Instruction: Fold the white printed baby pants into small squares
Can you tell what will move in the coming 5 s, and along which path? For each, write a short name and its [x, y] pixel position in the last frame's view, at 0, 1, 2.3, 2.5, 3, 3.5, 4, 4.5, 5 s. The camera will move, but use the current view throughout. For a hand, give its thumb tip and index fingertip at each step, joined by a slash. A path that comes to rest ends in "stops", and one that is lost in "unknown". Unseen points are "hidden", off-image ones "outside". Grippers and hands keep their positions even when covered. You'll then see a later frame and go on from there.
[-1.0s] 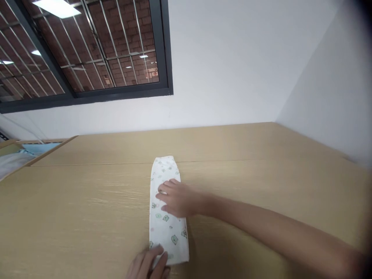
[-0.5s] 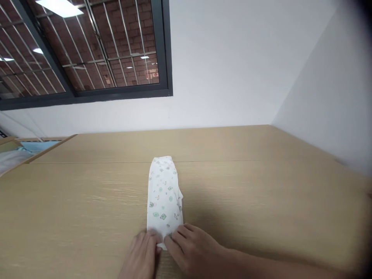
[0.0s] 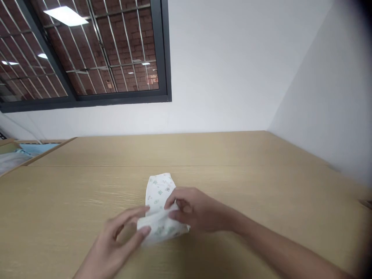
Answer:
white printed baby pants: [162, 211] [164, 199] [163, 196] [161, 188] [163, 182] [156, 177] [160, 181] [164, 177] [170, 183]
left hand: [146, 228]/[146, 215] [172, 238]/[172, 228] [150, 212]/[154, 211] [147, 189]/[149, 197] [147, 178]/[150, 177] [163, 190]/[164, 176] [163, 190]/[160, 178] [152, 182]/[157, 175] [162, 187]/[160, 180]
right hand: [174, 215]/[168, 211] [147, 243]/[132, 229] [181, 227]/[170, 203] [174, 192]/[171, 191] [170, 173]/[171, 169] [161, 185]/[157, 173] [164, 187]/[161, 174] [173, 176]/[168, 173] [176, 164]/[177, 159]

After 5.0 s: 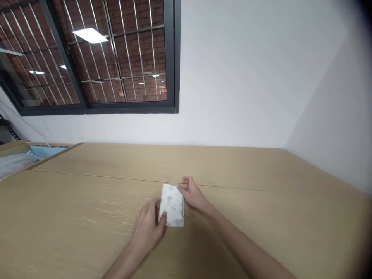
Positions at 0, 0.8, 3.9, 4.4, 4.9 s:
white printed baby pants: [172, 205] [169, 206] hidden hidden [165, 278]
left hand: [163, 210]/[161, 201] [181, 239]/[182, 219] unknown
right hand: [180, 182]/[182, 177] [173, 201]/[165, 191] unknown

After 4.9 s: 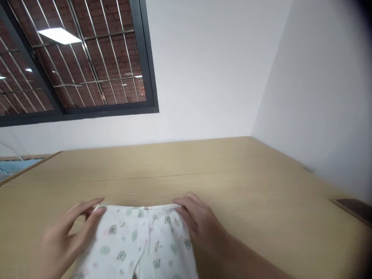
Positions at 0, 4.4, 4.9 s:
white printed baby pants: [139, 243] [135, 229] [135, 229]
right hand: [180, 209]/[171, 209] [143, 182]/[138, 174] [145, 228]/[148, 232]

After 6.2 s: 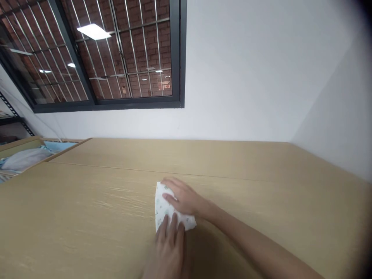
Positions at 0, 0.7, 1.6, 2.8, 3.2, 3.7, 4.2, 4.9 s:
white printed baby pants: [170, 208] [172, 214] [170, 198] [169, 185] [168, 191] [170, 187] [177, 197] [173, 191]
left hand: [183, 243]/[182, 222] [186, 260]/[180, 234] [158, 204]/[159, 211] [174, 204]/[172, 184] [175, 203]/[161, 183] [164, 198]/[166, 185] [168, 194]/[166, 190] [185, 224]/[185, 212]
right hand: [167, 195]/[161, 185] [161, 201]/[154, 187] [184, 210]/[181, 204] [166, 197]/[162, 183] [173, 193]/[171, 179] [181, 192]/[172, 182] [183, 176]/[184, 173] [171, 202]/[161, 200]

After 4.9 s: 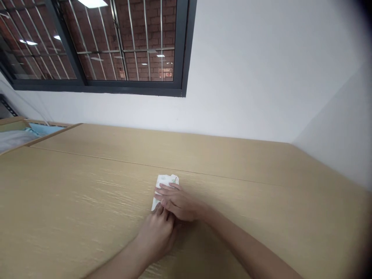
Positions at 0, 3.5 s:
white printed baby pants: [166, 188] [128, 267]
left hand: [176, 225]/[177, 212] [44, 216]/[45, 206]
right hand: [163, 201]/[152, 198] [178, 206]/[175, 199]

